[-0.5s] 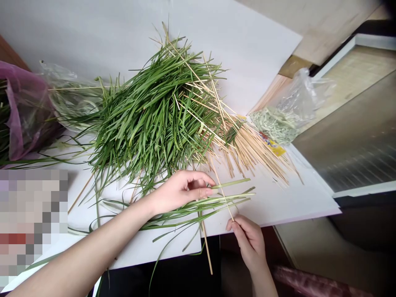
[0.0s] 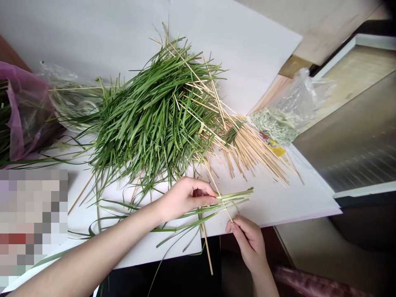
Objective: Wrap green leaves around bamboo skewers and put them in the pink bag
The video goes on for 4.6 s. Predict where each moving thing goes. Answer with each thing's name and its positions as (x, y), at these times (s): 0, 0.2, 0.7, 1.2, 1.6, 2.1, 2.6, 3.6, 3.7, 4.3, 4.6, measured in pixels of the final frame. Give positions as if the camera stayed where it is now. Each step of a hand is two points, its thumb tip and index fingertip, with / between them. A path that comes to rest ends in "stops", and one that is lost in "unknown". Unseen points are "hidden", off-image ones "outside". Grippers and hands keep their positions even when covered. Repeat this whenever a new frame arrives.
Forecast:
bamboo skewer threaded with green leaves: (222, 200) (224, 204) (233, 224) (230, 215) (227, 205) (226, 200) (226, 200) (224, 202) stops
thin green leaf: hidden hidden (222, 197) (210, 196) (205, 173) (190, 151) (188, 151) (202, 160) stops
left hand: (219, 203)/(218, 204) (213, 186)/(214, 191) (213, 205)/(220, 196) (203, 199)/(205, 201) (203, 180)/(206, 174) (191, 148)/(193, 170) (191, 153)/(195, 153) (203, 164)/(204, 158) stops
right hand: (233, 221)/(230, 237) (236, 225)/(231, 240) (236, 241)/(227, 250) (235, 234)/(228, 247) (236, 228)/(230, 241) (236, 226)/(230, 238) (236, 225)/(230, 238) (234, 226)/(230, 241) (234, 226)/(230, 241) (234, 227)/(231, 244) (234, 227)/(231, 244)

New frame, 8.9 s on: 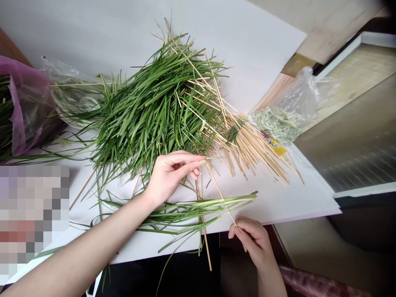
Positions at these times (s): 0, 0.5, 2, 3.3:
bamboo skewer threaded with green leaves: (223, 201) (224, 201) (221, 203) (204, 133)
thin green leaf: (204, 160) (206, 160) (208, 170) hidden
left hand: (207, 164)/(207, 161) (206, 165)/(207, 160) (211, 173)/(207, 175) unknown
right hand: (235, 225)/(232, 242) (235, 225)/(233, 243) (233, 225)/(231, 242) (246, 166)/(235, 182)

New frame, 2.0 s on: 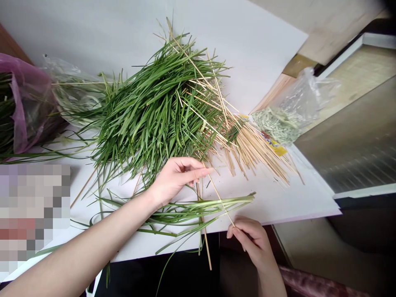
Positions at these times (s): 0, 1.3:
bamboo skewer threaded with green leaves: (222, 203) (206, 132)
right hand: (233, 225)/(231, 241) (247, 165)/(236, 181)

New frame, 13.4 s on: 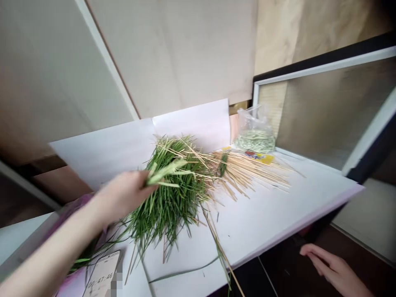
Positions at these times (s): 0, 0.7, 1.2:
bunch of long green leaves: (139, 183) (184, 239) (183, 243)
left hand: (157, 186)/(148, 188) (218, 230)/(216, 221) (210, 217)/(208, 223)
right hand: (306, 243)/(307, 250) (279, 201)/(274, 201) (248, 185)/(248, 185)

